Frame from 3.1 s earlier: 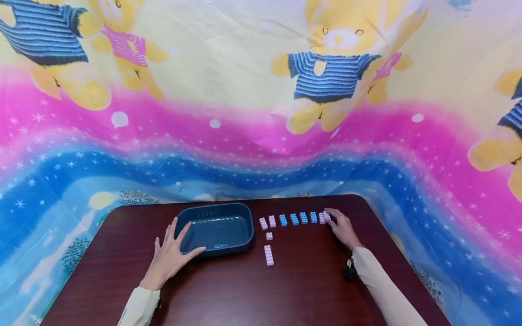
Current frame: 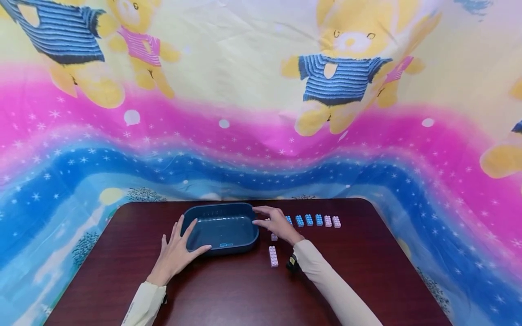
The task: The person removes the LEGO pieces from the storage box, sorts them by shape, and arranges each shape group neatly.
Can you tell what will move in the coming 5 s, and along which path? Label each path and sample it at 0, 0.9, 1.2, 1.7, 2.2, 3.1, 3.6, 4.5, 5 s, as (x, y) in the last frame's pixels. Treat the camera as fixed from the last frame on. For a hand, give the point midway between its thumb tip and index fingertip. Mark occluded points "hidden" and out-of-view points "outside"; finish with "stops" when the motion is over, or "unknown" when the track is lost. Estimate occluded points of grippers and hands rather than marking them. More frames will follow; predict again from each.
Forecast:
right hand: (255, 216) (225, 244) (223, 246) (225, 246) (226, 247) (224, 247) (224, 247) (223, 244) (224, 237)

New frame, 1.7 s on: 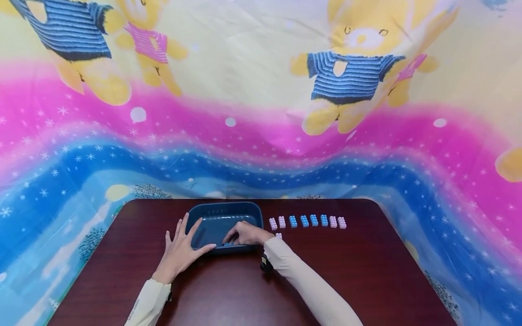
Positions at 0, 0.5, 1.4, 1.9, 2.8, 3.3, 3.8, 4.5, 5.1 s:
small blue square LEGO brick: (226, 244) (226, 244) (226, 244) (227, 244) (228, 241) (229, 235) (239, 230) (264, 222) (282, 228)
right hand: (230, 245) (230, 246) (228, 246) (228, 246) (228, 243) (229, 236) (238, 232) (263, 223) (282, 229)

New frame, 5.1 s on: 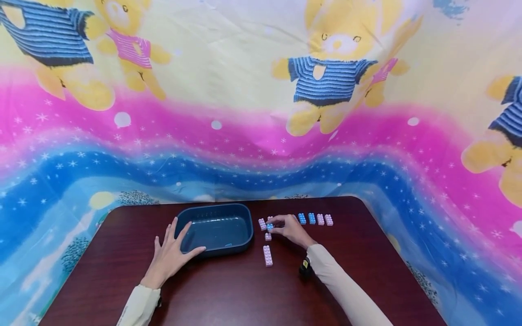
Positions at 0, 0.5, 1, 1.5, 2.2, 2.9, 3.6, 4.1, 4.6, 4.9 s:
right hand: (270, 228) (275, 233) (276, 236) (276, 236) (274, 226) (250, 222) (232, 232) (227, 240) (227, 245) (227, 246)

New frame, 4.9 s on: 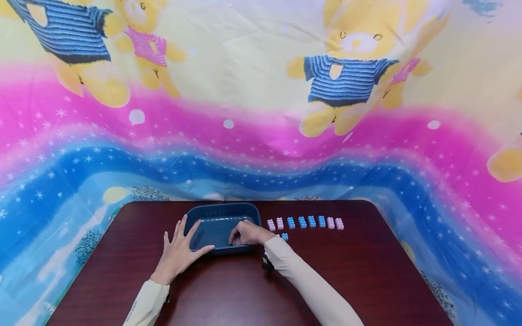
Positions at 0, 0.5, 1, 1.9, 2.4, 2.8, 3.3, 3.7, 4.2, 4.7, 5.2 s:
small blue square LEGO brick: (235, 244) (234, 244) (233, 242) (234, 239) (237, 234) (246, 225) (262, 221) (282, 224) (293, 230) (295, 235) (296, 235)
right hand: (235, 246) (233, 244) (231, 242) (233, 240) (234, 235) (244, 228) (262, 223) (280, 225) (291, 232) (294, 236) (294, 236)

